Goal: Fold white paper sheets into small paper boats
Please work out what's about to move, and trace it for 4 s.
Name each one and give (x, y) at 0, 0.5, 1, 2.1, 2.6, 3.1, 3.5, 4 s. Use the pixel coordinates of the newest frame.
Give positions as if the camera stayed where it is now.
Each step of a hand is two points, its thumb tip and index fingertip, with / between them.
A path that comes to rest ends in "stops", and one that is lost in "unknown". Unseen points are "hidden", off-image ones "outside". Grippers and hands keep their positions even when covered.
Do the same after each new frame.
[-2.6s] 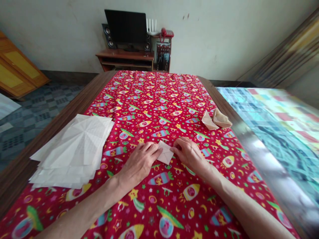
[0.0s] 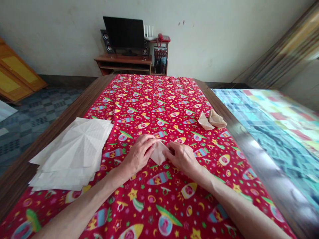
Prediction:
small folded white paper boat: (159, 153) (160, 151) (159, 152) (158, 147) (158, 147) (159, 145) (159, 146) (157, 147)
left hand: (155, 147)/(162, 140) (155, 152)/(156, 155) (155, 162)/(160, 158) (152, 149)/(148, 153) (153, 148)/(149, 149) (157, 166)/(164, 151) (153, 165)/(161, 150) (148, 154)/(154, 149)
right hand: (166, 151)/(169, 154) (165, 160)/(158, 160) (168, 159)/(163, 155) (164, 146)/(168, 151) (163, 146)/(167, 148) (163, 146)/(165, 146) (172, 163)/(160, 151) (161, 154)/(162, 151)

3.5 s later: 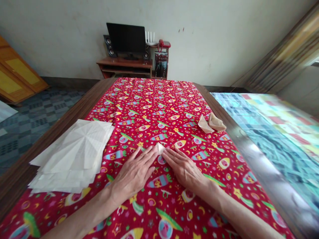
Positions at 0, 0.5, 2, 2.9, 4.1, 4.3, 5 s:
small folded white paper boat: (159, 149) (157, 149) (158, 154) (160, 154) (161, 159) stops
left hand: (153, 167)/(162, 153) (149, 157)/(155, 152) (152, 153)/(160, 146) (153, 154)/(162, 147) (155, 162)/(158, 163) (155, 160)/(156, 164) (157, 156)/(153, 160)
right hand: (173, 166)/(161, 154) (161, 156)/(163, 153) (164, 154)/(160, 151) (165, 153)/(157, 152) (169, 162)/(166, 163) (168, 162)/(166, 164) (167, 157)/(170, 161)

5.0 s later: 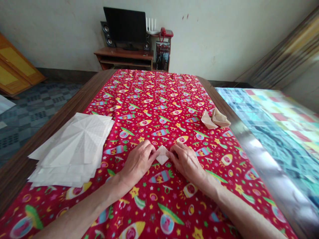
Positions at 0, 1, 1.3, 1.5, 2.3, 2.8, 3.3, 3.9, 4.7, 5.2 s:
small folded white paper boat: (162, 155) (162, 155) (162, 155) (162, 155) (162, 155) (162, 155) (161, 155) (162, 155) (162, 149) (159, 139)
left hand: (158, 151)/(154, 155) (157, 153)/(151, 153) (158, 153)/(151, 153) (158, 153)/(151, 152) (159, 156)/(157, 158) (158, 155)/(156, 158) (157, 155)/(156, 158) (160, 151)/(153, 155) (160, 154)/(156, 154) (154, 143)/(155, 141)

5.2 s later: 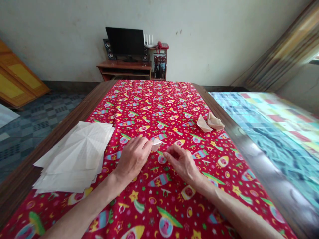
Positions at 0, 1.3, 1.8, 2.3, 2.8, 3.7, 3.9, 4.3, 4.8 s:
small folded white paper boat: (156, 143) (158, 151) (158, 152) (158, 152) (157, 152) (156, 153) (158, 154) (159, 152) (161, 139)
left hand: (151, 147)/(153, 146) (153, 152)/(156, 155) (153, 149)/(151, 153) (155, 149)/(150, 153) (154, 150)/(149, 152) (157, 147)/(154, 150) (158, 148)/(156, 150) (158, 145)/(158, 147) (147, 136)/(145, 138)
right hand: (164, 154)/(166, 157) (164, 153)/(162, 155) (163, 149)/(166, 153) (162, 149)/(167, 152) (159, 149)/(165, 150) (162, 154)/(163, 155) (160, 152)/(161, 147) (163, 146)/(165, 150) (174, 135)/(175, 139)

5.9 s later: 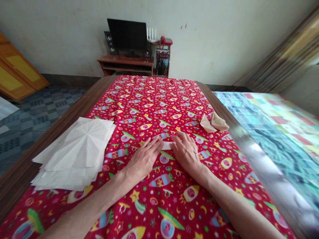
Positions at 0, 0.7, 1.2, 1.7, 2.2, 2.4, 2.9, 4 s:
small folded white paper boat: (166, 145) (163, 146) (162, 146) (162, 148) (159, 146) (160, 152) (164, 155) (165, 144)
left hand: (152, 155)/(165, 145) (156, 157)/(162, 147) (148, 157)/(153, 148) (152, 145)/(155, 139) (159, 145)/(159, 145) (160, 147)/(161, 147) (161, 150)/(165, 138) (166, 147)/(170, 141)
right hand: (175, 144)/(171, 139) (169, 160)/(164, 148) (174, 157)/(168, 150) (175, 148)/(174, 148) (165, 162)/(166, 163) (168, 156)/(167, 151) (170, 152)/(170, 155) (168, 154)/(166, 154)

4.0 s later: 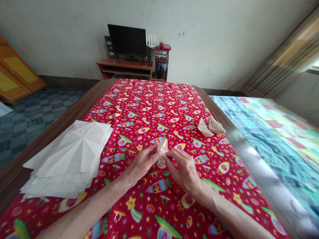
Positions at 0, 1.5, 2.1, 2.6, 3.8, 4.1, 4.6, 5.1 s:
small folded white paper boat: (162, 149) (207, 124) (202, 127) (202, 128) (205, 128) stops
left hand: (163, 152)/(167, 145) (157, 154)/(163, 151) (158, 155)/(164, 152) (158, 155)/(165, 152) (115, 161)/(125, 149) (83, 171)/(87, 157) (89, 174)/(92, 158) unknown
right hand: (165, 159)/(164, 159) (211, 125)/(210, 127) (204, 127)/(204, 130) (202, 127)/(204, 129) (173, 154)/(176, 158) stops

